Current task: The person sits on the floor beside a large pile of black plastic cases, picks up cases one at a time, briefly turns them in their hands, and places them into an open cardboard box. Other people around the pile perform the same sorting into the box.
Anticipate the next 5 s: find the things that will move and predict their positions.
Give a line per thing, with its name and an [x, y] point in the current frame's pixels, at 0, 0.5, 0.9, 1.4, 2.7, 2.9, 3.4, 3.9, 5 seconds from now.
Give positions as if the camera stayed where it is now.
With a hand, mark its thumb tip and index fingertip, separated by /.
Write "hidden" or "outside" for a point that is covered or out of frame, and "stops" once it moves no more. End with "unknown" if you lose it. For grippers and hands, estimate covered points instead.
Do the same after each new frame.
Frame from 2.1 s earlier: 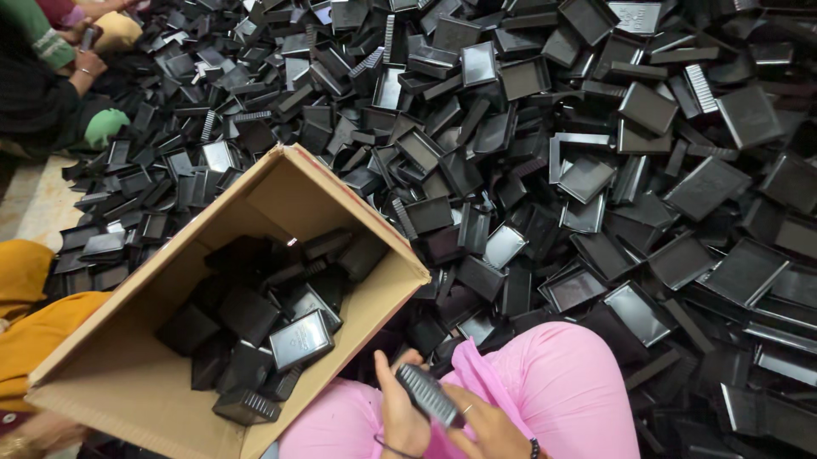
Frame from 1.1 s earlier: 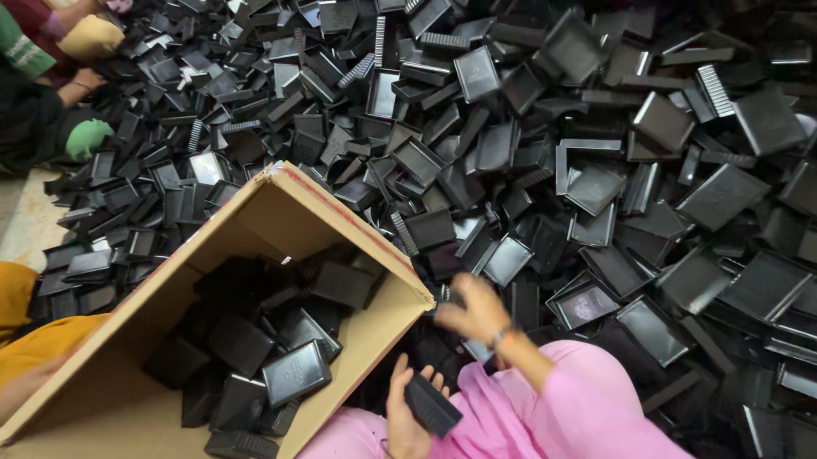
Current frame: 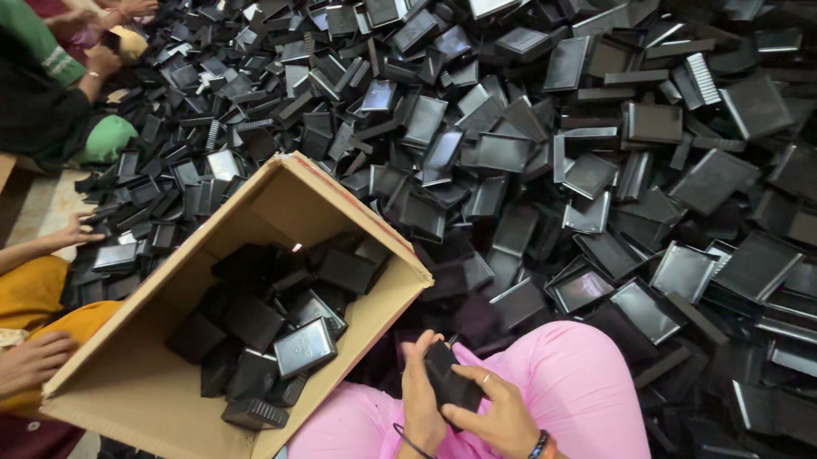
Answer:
black plastic case: [451, 380] [424, 397] [342, 391] [235, 383] stops
black plastic case: hidden hidden hidden [399, 392] [443, 395] [451, 403] [441, 407] [338, 284] [338, 284]
left hand: [413, 350]/[434, 336] [424, 380]/[422, 350] [384, 359]/[404, 352] [402, 365]/[386, 350] [391, 361]/[423, 345] [399, 360]/[438, 355] [390, 374]/[401, 376] [412, 380]/[386, 358] [389, 359]/[422, 347]
right hand: [452, 414]/[457, 370] [443, 404]/[437, 388] [467, 346]/[460, 338] [440, 379]/[437, 378] [444, 408]/[443, 371] [454, 425]/[451, 382] [451, 438]/[449, 402] [471, 333]/[479, 319] [454, 417]/[454, 370]

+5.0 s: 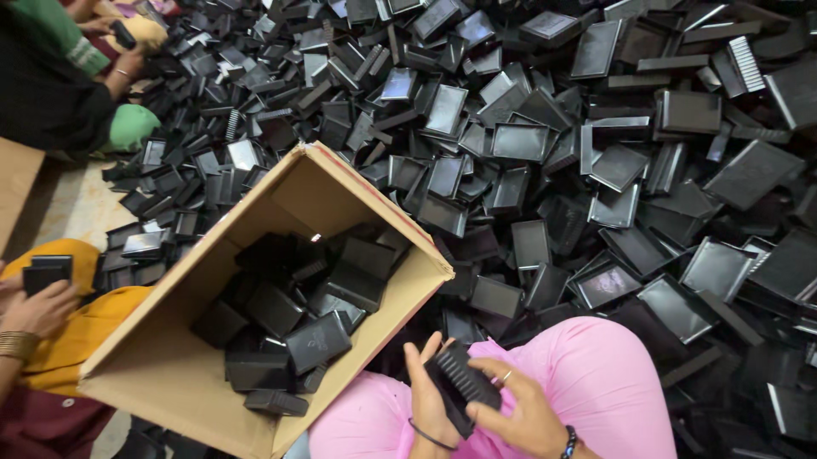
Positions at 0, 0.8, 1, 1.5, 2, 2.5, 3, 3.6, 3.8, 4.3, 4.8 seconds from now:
black plastic case: [462, 385] [357, 369] [342, 315] [319, 364] stops
black plastic case: hidden hidden hidden [432, 407] [425, 418] [445, 429] [441, 392] [449, 387] [446, 401] [332, 336] [301, 295]
left hand: [408, 351]/[440, 339] [321, 376]/[330, 358] [375, 376]/[326, 359] [413, 366]/[415, 349] [397, 362]/[415, 363] [425, 372]/[449, 378] [409, 353]/[437, 340] [398, 352]/[433, 337] [398, 355]/[436, 359] [339, 351]/[298, 347] [448, 343]/[462, 349]
right hand: [472, 410]/[473, 363] [446, 369]/[444, 367] [434, 313]/[452, 310] [437, 340]/[441, 339] [452, 360]/[465, 350] [445, 353]/[453, 362] [460, 392]/[459, 352] [459, 423]/[460, 379] [463, 438]/[452, 390] [489, 320]/[494, 299] [486, 379]/[485, 359]

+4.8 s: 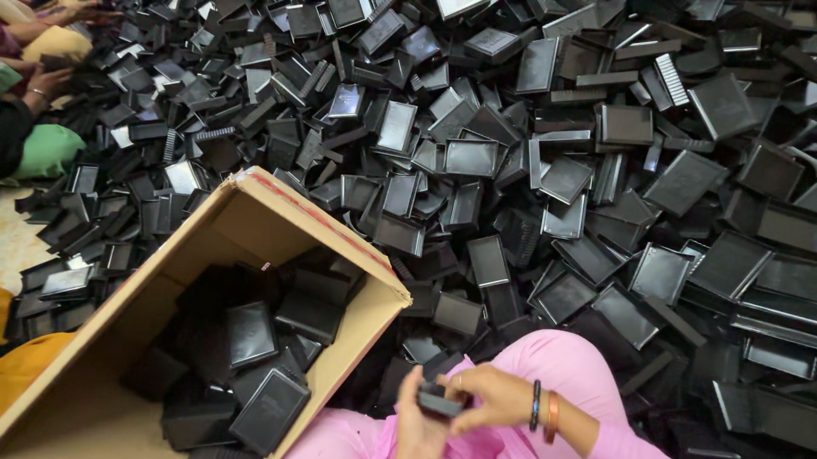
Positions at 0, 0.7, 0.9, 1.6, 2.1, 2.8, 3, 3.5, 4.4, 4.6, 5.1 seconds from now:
black plastic case: [439, 400] [439, 396] [435, 398] [415, 431] [326, 320] stops
black plastic case: hidden hidden hidden hidden hidden [400, 412] [426, 406] [318, 395] [299, 451] stops
black plastic case: hidden hidden hidden hidden hidden hidden hidden hidden [423, 435] [440, 432] [420, 407]
left hand: [413, 365]/[428, 368] [424, 374]/[433, 371] [412, 372]/[434, 368] [404, 396]/[385, 405] [426, 388]/[383, 361] [352, 390]/[385, 367] [372, 384]/[402, 364] [279, 398]/[300, 365] [404, 404]/[415, 389] [407, 379]/[433, 378] [360, 380]/[392, 360]
right hand: [451, 403]/[449, 382] [471, 381]/[463, 367] [448, 413]/[455, 362] [442, 449]/[438, 417] [457, 328]/[462, 327] [426, 392]/[428, 360] [422, 425]/[421, 383] [418, 349]/[416, 324] [405, 316]/[406, 312] [434, 368]/[434, 353] [429, 438]/[423, 392]

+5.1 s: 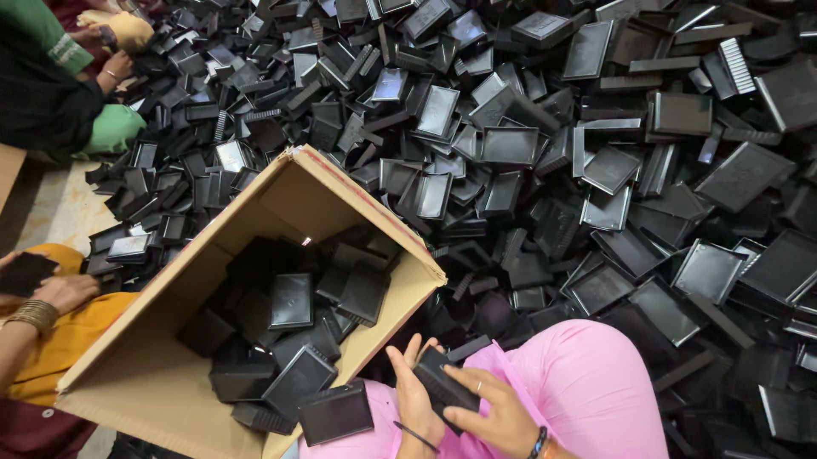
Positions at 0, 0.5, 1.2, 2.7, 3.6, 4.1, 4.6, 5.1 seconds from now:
black plastic case: [447, 386] [407, 383] [276, 248] [276, 248] hidden hidden hidden hidden
black plastic case: hidden hidden [427, 376] [470, 376] [294, 264] hidden hidden hidden
left hand: [390, 356]/[421, 341] [349, 362]/[376, 362] [426, 364]/[414, 347] [428, 347]/[454, 331] [271, 328]/[226, 322] [341, 375]/[267, 370] [317, 271]/[285, 257] [413, 379]/[403, 353]
right hand: [455, 417]/[451, 372] [459, 412]/[440, 373] [445, 267]/[444, 239] [478, 401]/[483, 363] [371, 404]/[380, 377] [392, 342]/[394, 323] [464, 277]/[459, 269] [454, 356]/[454, 335]

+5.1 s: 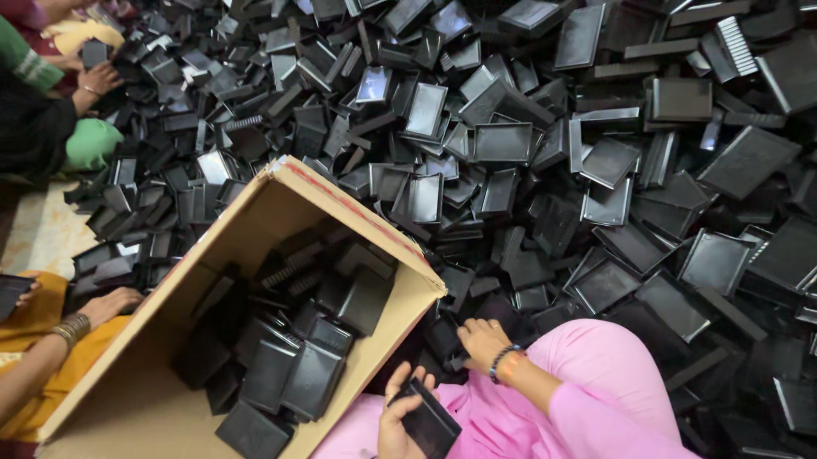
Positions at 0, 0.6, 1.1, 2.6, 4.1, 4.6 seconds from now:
black plastic case: [426, 419] [466, 385] [458, 392] [311, 384] stops
black plastic case: hidden hidden hidden [420, 400] [447, 397] hidden
left hand: [416, 389]/[404, 361] [417, 360]/[443, 343] [396, 364]/[433, 344] [406, 354]/[408, 348] [450, 380]/[434, 347] [384, 354]/[415, 346]
right hand: [456, 360]/[455, 339] [466, 406]/[473, 352] [463, 421]/[462, 370] [471, 339]/[486, 347] [472, 414]/[465, 382] [473, 320]/[480, 313]

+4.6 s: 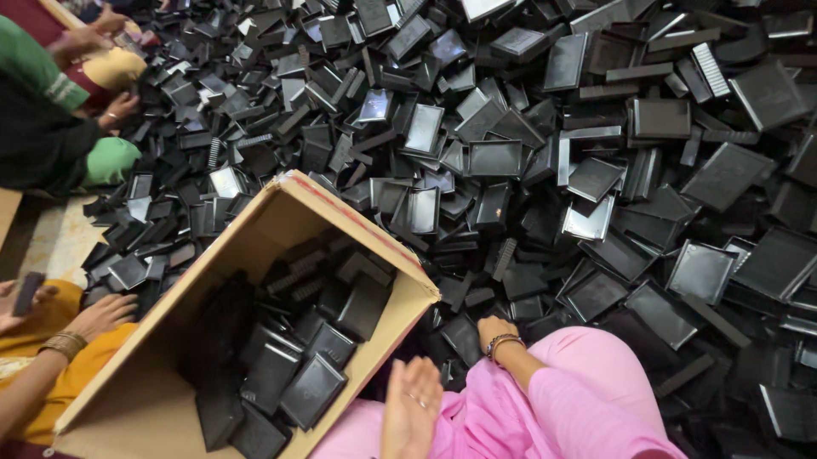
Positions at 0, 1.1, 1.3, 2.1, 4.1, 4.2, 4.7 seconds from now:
black plastic case: hidden [464, 392] [453, 400] [262, 374] stops
left hand: [384, 363]/[415, 356] [421, 366]/[444, 349] [400, 372]/[432, 348] [339, 380]/[383, 355] unknown
right hand: [471, 331]/[478, 324] [470, 425]/[471, 390] [466, 425]/[462, 385] [435, 347]/[445, 329] [435, 262]/[435, 230] [445, 276]/[443, 249] [466, 330]/[461, 313]

